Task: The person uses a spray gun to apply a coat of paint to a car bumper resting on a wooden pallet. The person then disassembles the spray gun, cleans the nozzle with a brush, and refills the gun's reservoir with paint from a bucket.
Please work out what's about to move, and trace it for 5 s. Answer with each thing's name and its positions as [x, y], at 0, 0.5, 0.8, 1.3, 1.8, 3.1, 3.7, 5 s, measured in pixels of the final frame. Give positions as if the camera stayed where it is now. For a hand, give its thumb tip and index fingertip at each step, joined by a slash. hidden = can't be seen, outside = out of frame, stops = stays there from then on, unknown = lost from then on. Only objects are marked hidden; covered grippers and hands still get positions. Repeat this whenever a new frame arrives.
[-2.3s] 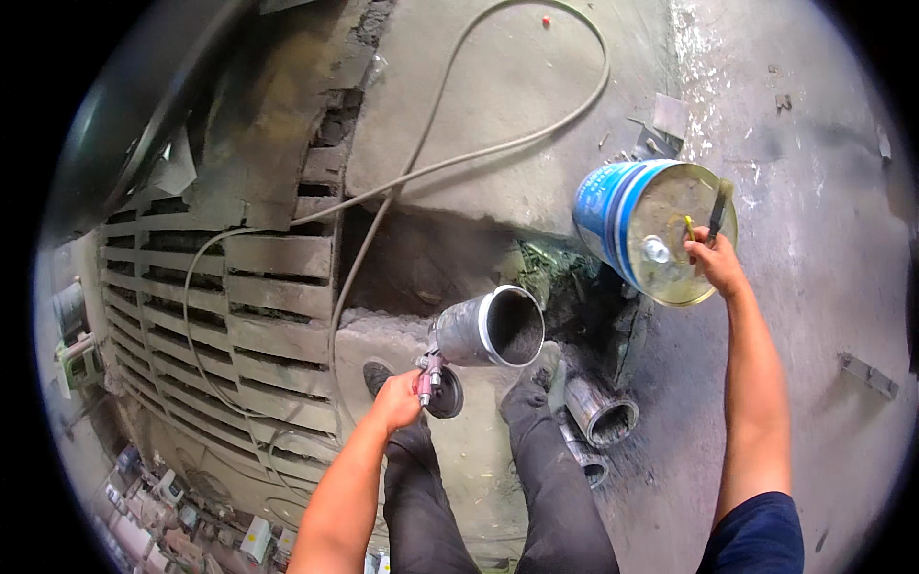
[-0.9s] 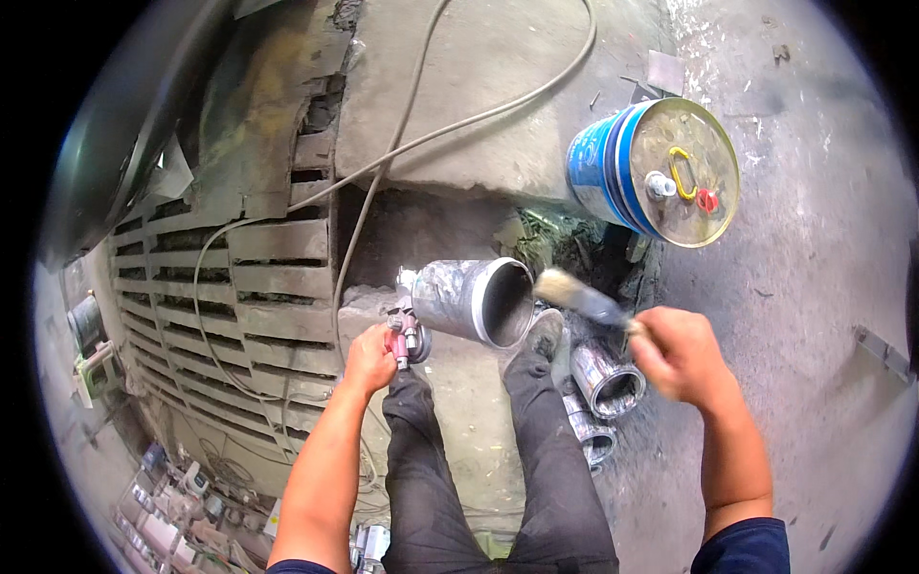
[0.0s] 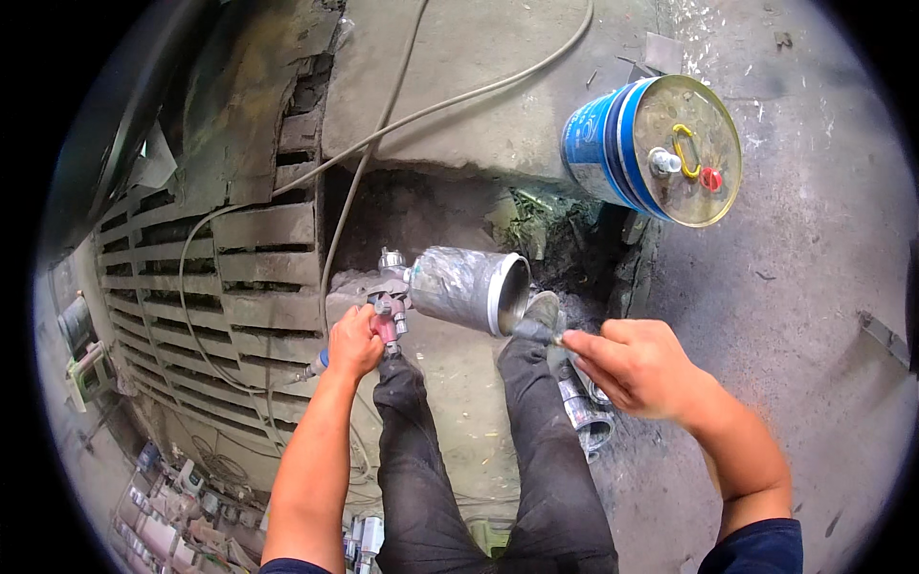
spray gun with metal cup: [442, 291] [435, 281] [437, 282] [444, 294] [445, 294] [454, 315] [487, 328] [465, 334]
wooden-handled paintbrush: [543, 333] [553, 277] [549, 282] [548, 283] [520, 302] [581, 329] [614, 343] [585, 366]
round black cup lid: hidden hidden hidden hidden hidden [407, 355] [433, 380] [413, 377]
left hand: [373, 329]/[375, 318] [368, 327]/[371, 316] [373, 326]/[375, 316] [377, 333]/[385, 316] [380, 334]/[385, 322] [390, 347]/[391, 340] [427, 367]/[417, 364] [403, 365]/[396, 362]
right hand: [588, 363]/[572, 341] [602, 308]/[591, 288] [590, 310]/[586, 291] [578, 303]/[574, 289] [520, 317]/[522, 311] [611, 355]/[608, 341] [641, 357]/[637, 348] [617, 393]/[614, 384]

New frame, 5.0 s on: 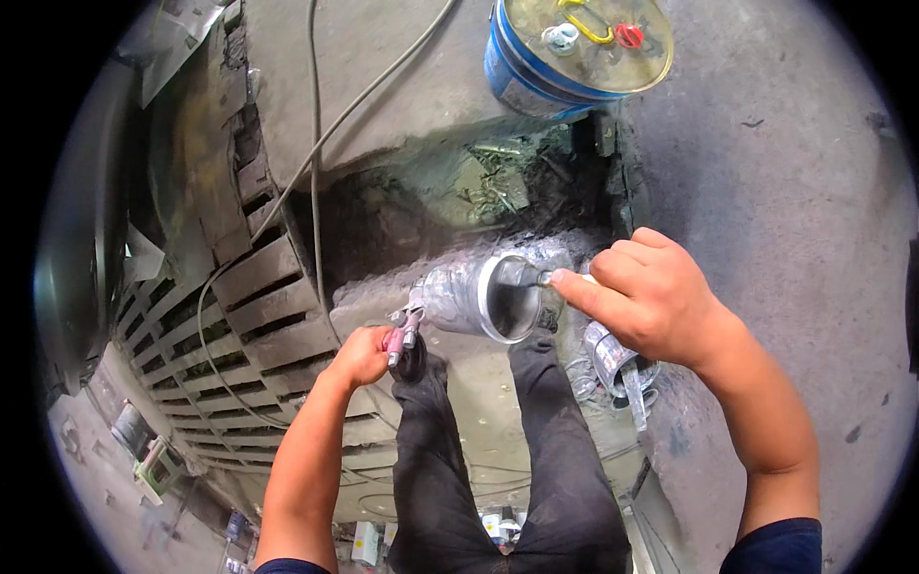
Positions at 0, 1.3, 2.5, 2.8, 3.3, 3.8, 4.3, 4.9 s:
spray gun with metal cup: [451, 300] [443, 292] [453, 302] [459, 308] [458, 298] [460, 300] [466, 307] [469, 305]
wooden-handled paintbrush: [537, 277] [569, 292] [549, 324] [541, 310] [563, 289] [588, 305] [572, 334] [565, 319]
round black cup lid: [411, 359] [400, 334] [413, 337] [420, 340] [423, 342] [425, 351] [433, 359] [434, 358]
left hand: [396, 349]/[390, 349] [380, 333]/[382, 320] [392, 336]/[396, 323] [398, 339]/[402, 324] [400, 340]/[401, 331] [410, 343]/[403, 342] [420, 352]/[410, 350] [420, 350]/[410, 349]
right hand: [594, 301]/[583, 289] [607, 312]/[606, 295] [585, 335]/[582, 323] [559, 314]/[562, 305] [602, 279]/[586, 292] [620, 298]/[621, 297] [608, 325]/[616, 326] [610, 322]/[606, 313]

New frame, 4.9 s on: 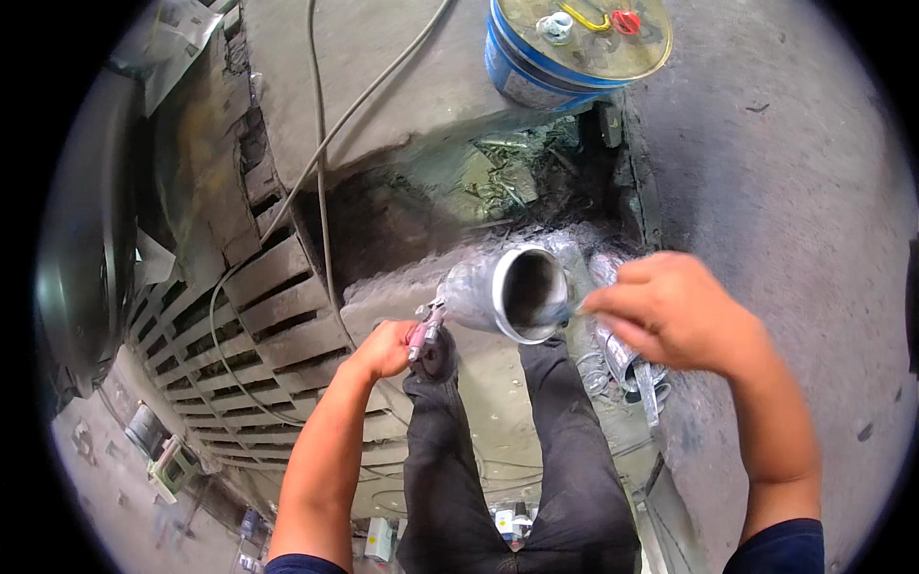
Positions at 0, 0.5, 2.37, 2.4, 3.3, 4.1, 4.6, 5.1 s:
spray gun with metal cup: [472, 300] [457, 300] [409, 257] [413, 254] [466, 201] [472, 270] [567, 283] [601, 283]
wooden-handled paintbrush: [561, 311] [540, 284] [529, 312] [532, 314] [554, 359] [544, 363] [549, 385] [558, 391]
round black cup lid: [438, 354] [423, 335] [490, 335] [493, 336] [518, 355] [510, 358] [523, 369] [538, 373]
left hand: [423, 346]/[414, 345] [400, 331]/[396, 328] [459, 336]/[443, 340] [460, 336]/[445, 340] [469, 277]/[468, 267] [449, 309]/[450, 295] [508, 337]/[523, 289] [532, 338]/[566, 298]
right hand: [608, 313]/[604, 305] [590, 312]/[578, 296] [526, 342]/[520, 329] [524, 346]/[519, 331] [535, 371]/[538, 361] [524, 375]/[530, 364] [536, 386]/[539, 376] [549, 391]/[550, 381]

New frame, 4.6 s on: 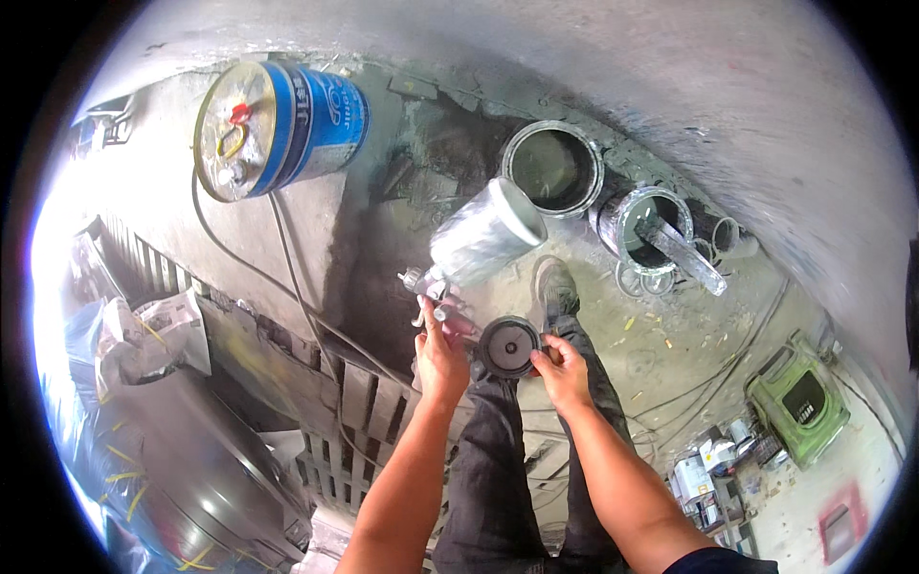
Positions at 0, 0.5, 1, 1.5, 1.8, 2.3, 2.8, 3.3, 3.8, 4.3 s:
spray gun with metal cup: [467, 251] [477, 227] [408, 272] [369, 296] [349, 337] [326, 397] [379, 363] [369, 323] [364, 320] [371, 305]
wooden-handled paintbrush: [553, 342] [565, 341] [559, 329] [527, 337] [452, 334] [348, 317] [452, 166] [229, 65] [218, 85] [209, 138]
round black cup lid: [510, 347] [524, 341] [516, 351] [492, 361] [433, 372] [361, 376] [378, 361] [396, 347] [391, 348] [397, 334]
left hand: [457, 338]/[422, 298] [463, 328]/[433, 283] [422, 340]/[391, 318] [405, 345]/[402, 343] [390, 383]/[394, 386] [359, 406]/[364, 402] [394, 385]/[389, 374] [382, 359]/[379, 359] [381, 357]/[380, 357] [395, 353]/[387, 350]
right hand: [533, 354]/[539, 339] [548, 350]/[552, 336] [539, 356]/[546, 339] [510, 364]/[521, 344] [451, 376]/[456, 353] [365, 356]/[374, 342] [472, 166]/[480, 177] [241, 98]/[263, 78] [241, 99]/[244, 91] [229, 138]/[241, 131]

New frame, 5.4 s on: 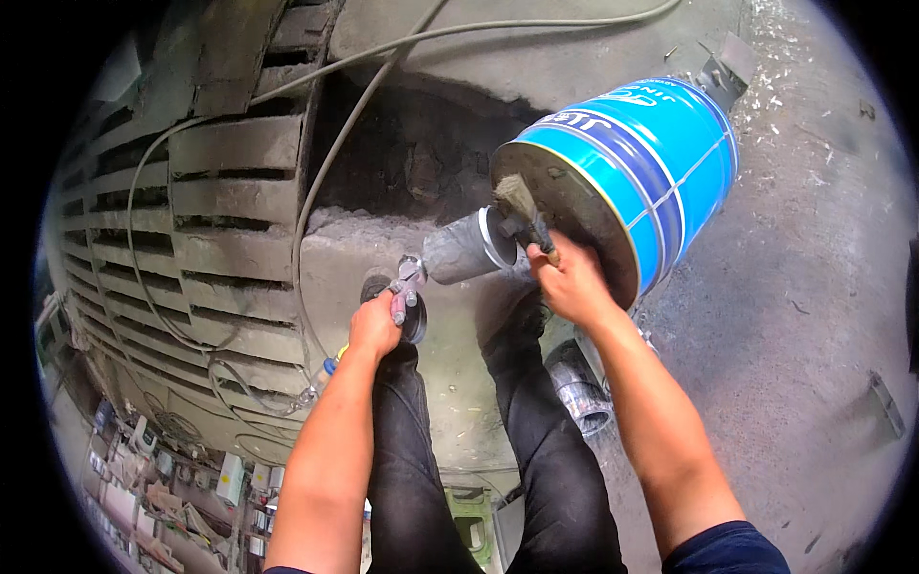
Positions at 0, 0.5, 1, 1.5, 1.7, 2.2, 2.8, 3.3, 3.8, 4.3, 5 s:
spray gun with metal cup: [448, 258] [438, 256] [479, 244] [515, 247] [509, 252] [499, 260] [471, 270] [470, 297] [506, 314] [521, 315] [524, 315]
wooden-handled paintbrush: [533, 220] [495, 240] [663, 205] [801, 159] [801, 149] [798, 148] [661, 373] [683, 413] [649, 459] [665, 451] [691, 392]
round black cup lid: [409, 319] [402, 318] [433, 308] [487, 315] [483, 319] [473, 333] [419, 316] [407, 330] hidden hidden hidden
blue metal drum: [620, 187] [608, 192] [651, 185] [727, 155] [726, 141] stops
left hand: [396, 304]/[392, 301] [387, 306]/[384, 303] [408, 305]/[410, 289] [462, 309]/[454, 294] [451, 312]/[451, 292] [441, 312]/[437, 298] [375, 307]/[395, 284] [379, 319]/[396, 304] [422, 326]/[435, 313] [444, 330]/[457, 317] [448, 337]/[466, 323]
right hand: [529, 247]/[536, 249] [499, 259]/[510, 251] [629, 234]/[629, 247] [778, 180]/[775, 199] [785, 164]/[779, 181] [790, 166]/[790, 176] [693, 409]/[709, 383] [701, 455]/[703, 437] [674, 476]/[680, 464] [674, 468]/[681, 459] [690, 408]/[699, 396]

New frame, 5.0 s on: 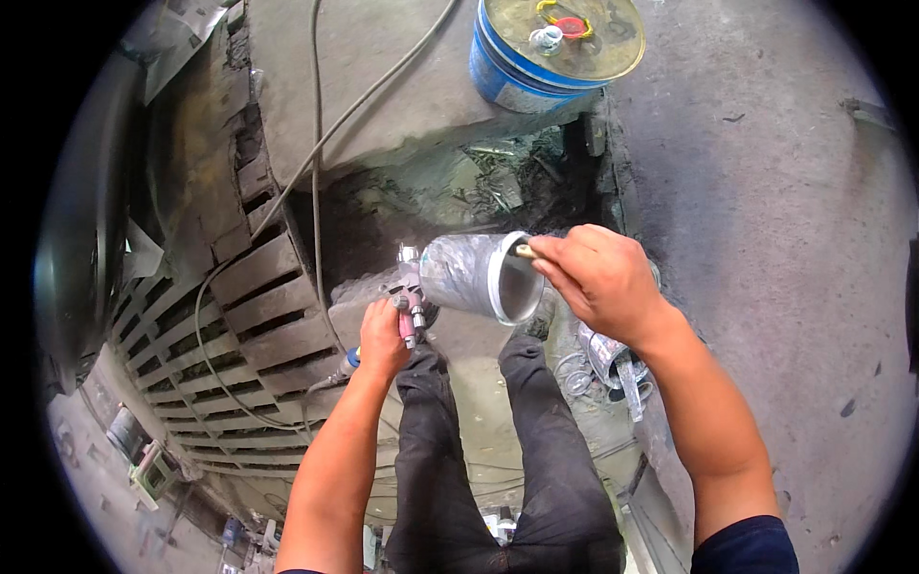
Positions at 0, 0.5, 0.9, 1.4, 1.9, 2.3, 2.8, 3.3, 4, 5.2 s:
spray gun with metal cup: [454, 280] [444, 271] [456, 266] [477, 284] [477, 290] [469, 293] [459, 288] [456, 282] [464, 248] [468, 256]
wooden-handled paintbrush: [527, 251] [555, 279] [553, 279] [547, 244] [556, 239] [529, 298] [549, 275] [577, 259] [592, 255] [636, 235]
round black cup lid: hidden [415, 310] [425, 322] [444, 349] [442, 356] [434, 341] [426, 332] [425, 328] [443, 330] [459, 376]
left hand: [404, 318]/[409, 303] [396, 318]/[400, 298] [407, 321]/[403, 310] [428, 340]/[421, 331] [426, 349]/[422, 337] [419, 337]/[408, 329] [401, 330]/[400, 322] [398, 327]/[402, 312] [423, 321]/[414, 318] [437, 352]/[425, 356]
right hand: [544, 266]/[545, 251] [598, 269]/[585, 273] [603, 260]/[596, 254] [593, 242]/[588, 235] [607, 240]/[602, 230] [553, 302]/[539, 290] [603, 291]/[592, 275] [620, 275]/[619, 264] [606, 273]/[622, 264] [659, 243]/[657, 243]

